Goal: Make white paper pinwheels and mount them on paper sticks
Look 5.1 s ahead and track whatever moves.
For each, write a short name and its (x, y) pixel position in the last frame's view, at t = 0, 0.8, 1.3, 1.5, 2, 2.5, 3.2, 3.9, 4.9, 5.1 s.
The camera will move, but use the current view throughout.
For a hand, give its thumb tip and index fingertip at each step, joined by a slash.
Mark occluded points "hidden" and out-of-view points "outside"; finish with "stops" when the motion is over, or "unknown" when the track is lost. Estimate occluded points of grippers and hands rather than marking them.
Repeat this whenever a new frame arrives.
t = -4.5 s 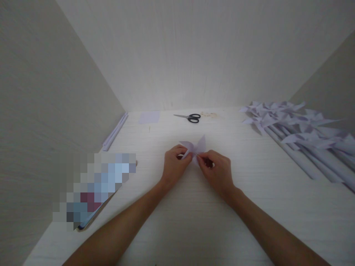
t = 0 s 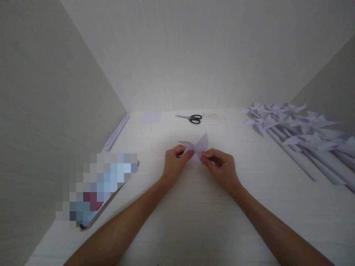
white paper pinwheel: (196, 149) (196, 150) (197, 151) (196, 151) (196, 148) (197, 150) (197, 153) (197, 156) stops
left hand: (193, 151)/(193, 156) (193, 152)/(193, 157) (195, 153)/(196, 156) (195, 153)/(196, 156) (190, 147)/(195, 153) (193, 151)/(196, 153) (194, 156)/(199, 157) (194, 157)/(195, 161) (194, 159)/(193, 165) (195, 159)/(193, 166)

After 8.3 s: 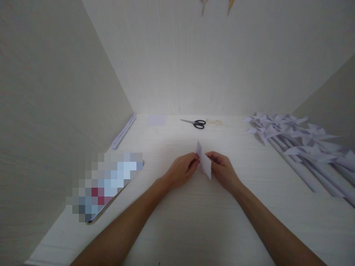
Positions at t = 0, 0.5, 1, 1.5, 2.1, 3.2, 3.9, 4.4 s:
right hand: (205, 157)/(202, 160) (205, 158)/(204, 160) (206, 158)/(206, 162) (207, 158)/(206, 165) (205, 159)/(207, 170) (205, 161)/(205, 166) (205, 162)/(208, 153) (206, 163)/(209, 152)

